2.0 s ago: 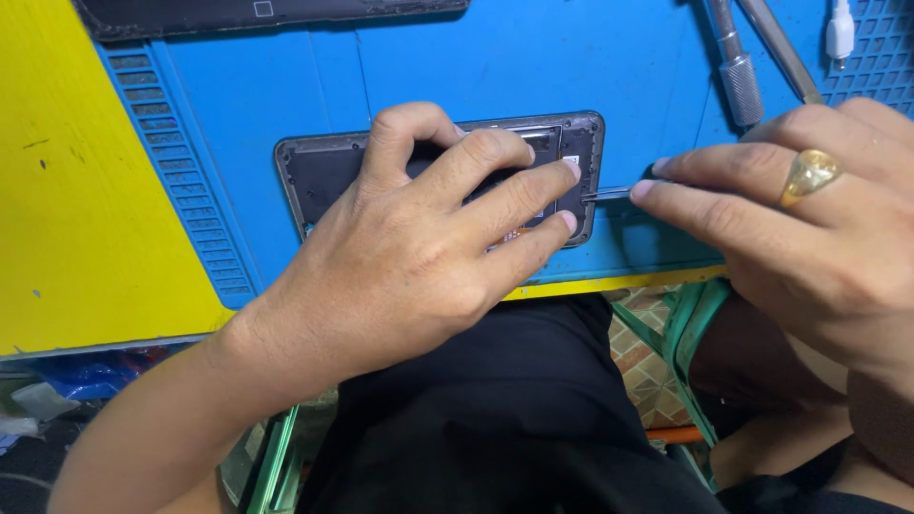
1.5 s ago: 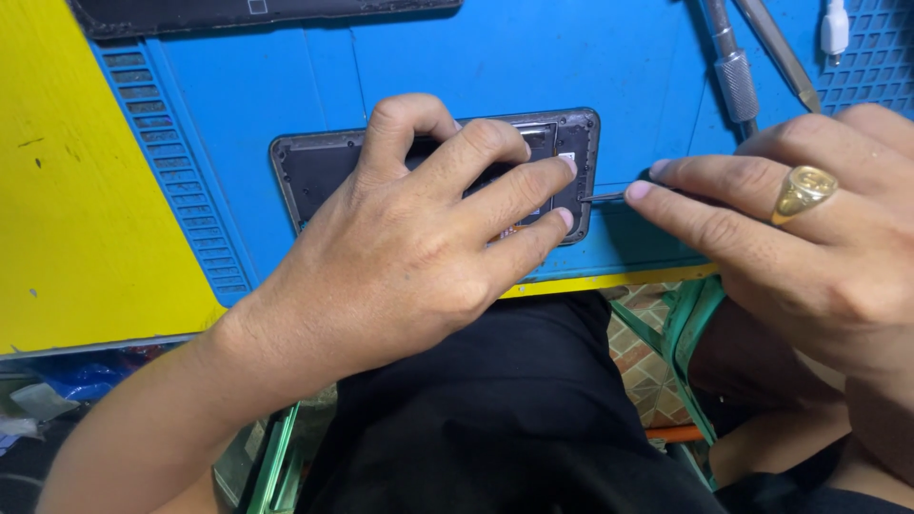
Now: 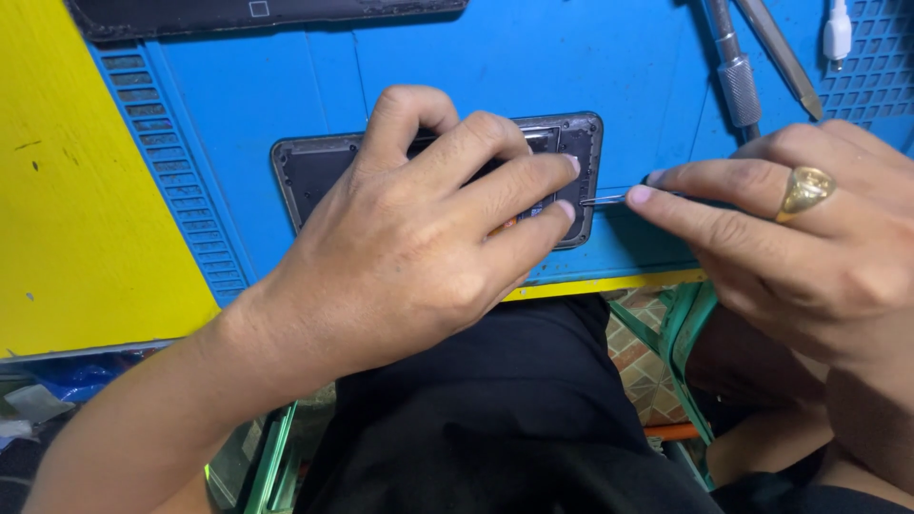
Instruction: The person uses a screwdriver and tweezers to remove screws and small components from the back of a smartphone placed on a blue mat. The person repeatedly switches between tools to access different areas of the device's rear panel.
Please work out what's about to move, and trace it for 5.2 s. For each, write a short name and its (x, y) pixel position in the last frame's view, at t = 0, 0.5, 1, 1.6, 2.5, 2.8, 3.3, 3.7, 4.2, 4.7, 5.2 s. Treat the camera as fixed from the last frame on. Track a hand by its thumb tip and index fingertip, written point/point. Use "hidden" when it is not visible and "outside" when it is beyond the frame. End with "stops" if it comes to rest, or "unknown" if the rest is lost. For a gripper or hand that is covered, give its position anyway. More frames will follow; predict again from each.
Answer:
dark metal tweezers: (671, 194) (687, 185) (672, 206) (664, 178) (658, 180) (702, 139) (707, 141) (681, 149) (692, 130) (683, 130) (678, 155)
left hand: (576, 196)/(550, 205) (541, 126)/(521, 162) (548, 111)/(515, 156) (567, 131)/(515, 171) (566, 124)/(537, 173) (552, 112)/(534, 138) (554, 124)/(524, 144) (554, 124)/(517, 150) (556, 136)/(529, 140) (570, 124)/(562, 125) (549, 128)/(526, 137)
right hand: (668, 211)/(628, 186) (687, 182)/(642, 174) (656, 228)/(636, 189) (664, 177)/(615, 177) (659, 181)/(615, 170) (694, 136)/(658, 136) (725, 133)/(657, 130) (705, 160)/(658, 128) (708, 114)/(635, 127) (692, 133)/(638, 126) (681, 151)/(616, 148)

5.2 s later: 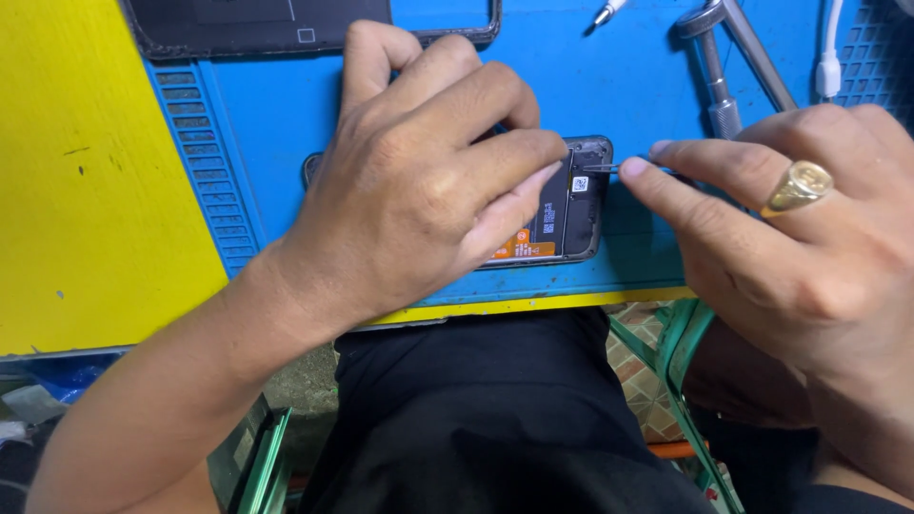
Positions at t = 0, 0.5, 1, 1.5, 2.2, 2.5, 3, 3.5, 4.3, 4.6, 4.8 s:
dark metal tweezers: (678, 174) (700, 183) (669, 170) (698, 180) (686, 196) (719, 203) (695, 184) (685, 169) (663, 139) (666, 127) (659, 135)
left hand: (560, 146)/(540, 154) (566, 148)/(545, 155) (573, 144)/(545, 150) (569, 139)/(541, 157) (565, 140)/(538, 161) (563, 138)/(538, 160) (572, 143)/(555, 151) (569, 139)/(536, 158) (566, 137)/(533, 158) (555, 159)/(538, 159) (567, 167)/(559, 154)
right hand: (681, 171)/(621, 166) (612, 180)/(632, 170) (660, 138)/(599, 162) (631, 159)/(615, 176) (594, 170)/(645, 190) (617, 167)/(601, 173) (677, 162)/(630, 153) (647, 171)/(616, 158) (661, 127)/(601, 145) (655, 139)/(595, 154) (661, 153)/(597, 157)

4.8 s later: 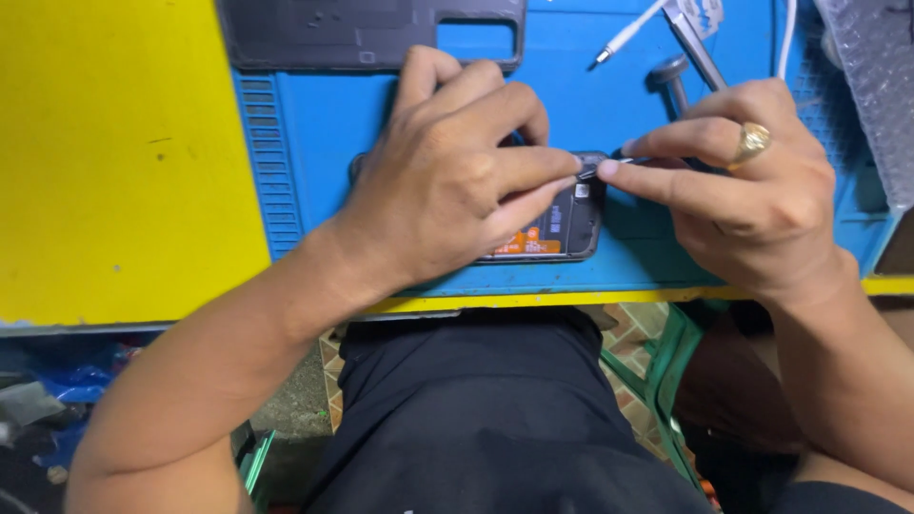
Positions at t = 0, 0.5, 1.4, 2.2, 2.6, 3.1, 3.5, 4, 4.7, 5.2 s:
smartphone with back cover removed: (478, 207) (512, 221) (531, 233) (482, 169) (489, 171) (491, 168) (491, 171) (484, 176) stops
dark metal tweezers: (657, 153) (801, 93) (839, 47) stops
silver precision screwdriver: (676, 97) (676, 97) (902, 190) (705, 261) (668, 257) (624, 274) (613, 251) (590, 257) (628, 252) (625, 234)
left hand: (582, 170)/(575, 158) (458, 25)/(451, 35) (558, 254)/(554, 196) (441, 233)/(397, 98) (416, 254)/(393, 107) (429, 245)/(405, 107) (430, 234)/(406, 106) (413, 154)/(386, 96) (409, 136)/(383, 95) (408, 137)/(382, 99)
right hand: (661, 161)/(606, 165) (784, 74)/(728, 61) (765, 184)/outside (651, 269)/(765, 241) (635, 265)/(643, 225) (645, 323)/(582, 247) (601, 304)/(635, 284) (596, 333)/(678, 273) (669, 322)/(654, 288) (676, 247)/(765, 219)

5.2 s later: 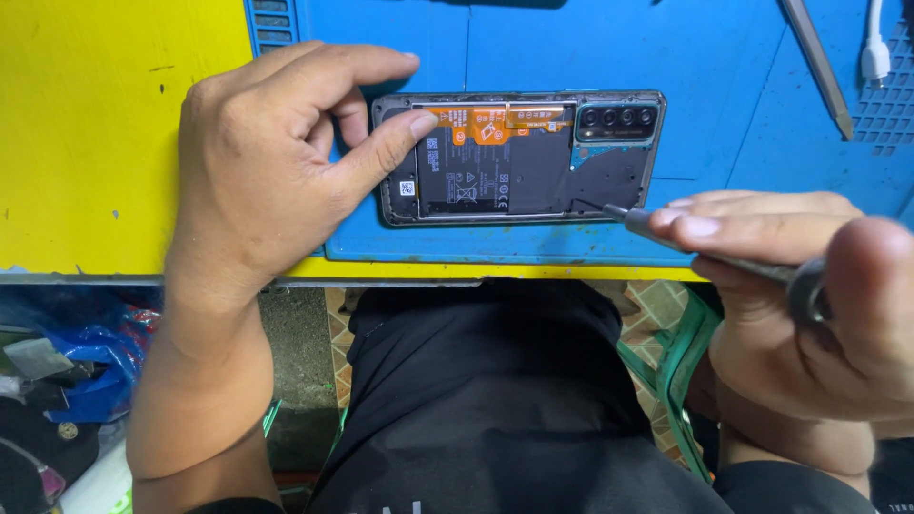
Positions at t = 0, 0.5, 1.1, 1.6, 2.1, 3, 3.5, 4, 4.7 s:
smartphone with back cover removed: (516, 158) (512, 160) (519, 172) (524, 184) (525, 182) (535, 177) (534, 177) (516, 188) (531, 184)
silver precision screwdriver: (700, 246) (703, 204) (676, 211) (723, 223) (694, 205) (841, 194) (812, 202) (759, 180) (825, 192)
left hand: (434, 117)/(409, 73) (429, 122)/(408, 80) (578, 216)/(608, 174) (570, 161)/(665, 111) (568, 122)/(590, 110) (576, 106)/(580, 91) (573, 102)/(574, 94) (555, 92)/(561, 93) (565, 88)/(568, 82)
right hand: (730, 253)/(871, 235) (701, 194)/(877, 153) (720, 216)/(743, 147) (789, 253)/(837, 150) (705, 212)/(814, 116) (841, 186)/outside (769, 202)/outside (722, 239)/(910, 118) (843, 196)/outside

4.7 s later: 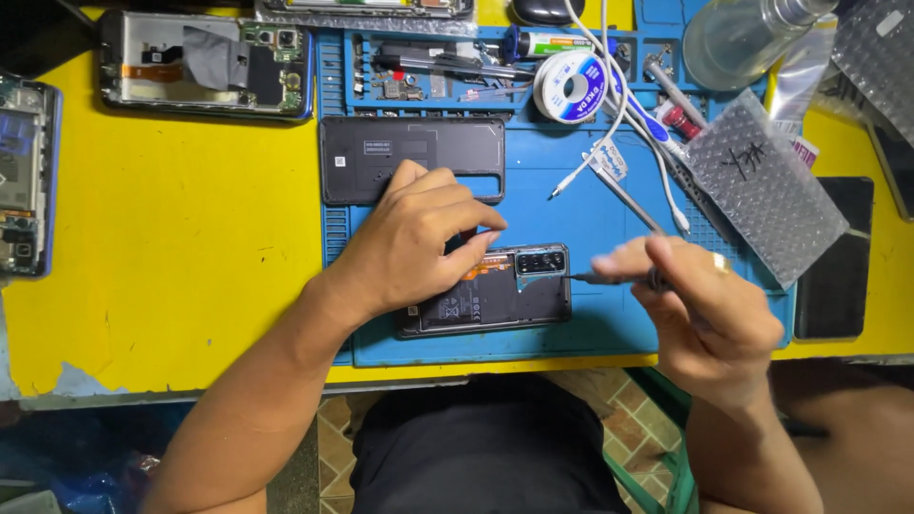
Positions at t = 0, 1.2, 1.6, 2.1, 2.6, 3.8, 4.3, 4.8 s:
silver precision screwdriver: (628, 278) (641, 284) (628, 276) (593, 269) (587, 265) (582, 272) (624, 271) (615, 280)
left hand: (495, 235)/(496, 232) (502, 226)/(504, 228) (515, 252)/(514, 248) (512, 275)/(521, 262) (514, 266)/(508, 260) (512, 269)/(509, 262) (503, 272)/(520, 265) (505, 268)/(519, 267)
right hand: (646, 281)/(654, 238) (656, 287)/(688, 249) (636, 279)/(669, 239) (599, 268)/(622, 239) (622, 268)/(630, 218) (596, 282)/(620, 251) (646, 269)/(682, 236) (596, 287)/(629, 275)

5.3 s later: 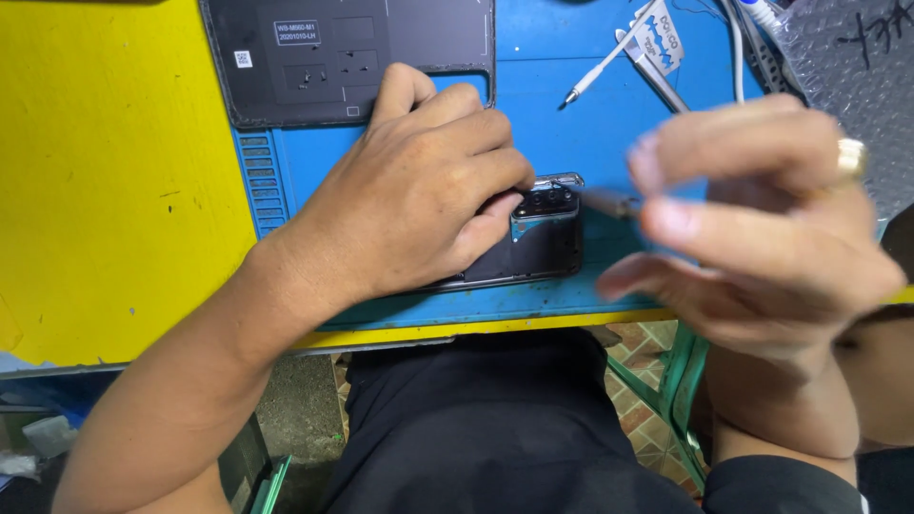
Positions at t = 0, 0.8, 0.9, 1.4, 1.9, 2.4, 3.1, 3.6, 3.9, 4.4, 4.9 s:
silver precision screwdriver: (643, 211) (647, 208) (639, 196) (694, 209) (687, 212) (678, 212) (682, 227) (684, 230) (688, 210) (702, 208) (693, 293)
left hand: (518, 192)/(497, 192) (531, 203)/(535, 178) (527, 206)/(542, 181) (537, 204)/(529, 192) (534, 209)/(539, 197) (529, 202)/(541, 198) (520, 163)/(516, 142) (519, 172)/(508, 154) (519, 175)/(511, 155) (524, 182)/(519, 161) (524, 212)/(508, 180)
right hand: (585, 274)/(660, 214) (652, 214)/(688, 225) (601, 258)/(707, 168) (719, 195)/(806, 166) (672, 195)/(767, 186) (688, 202)/(728, 171) (663, 233)/(715, 246) (688, 260)/(736, 248) (735, 203)/(843, 155) (706, 186)/(857, 149) (711, 300)/(838, 280)

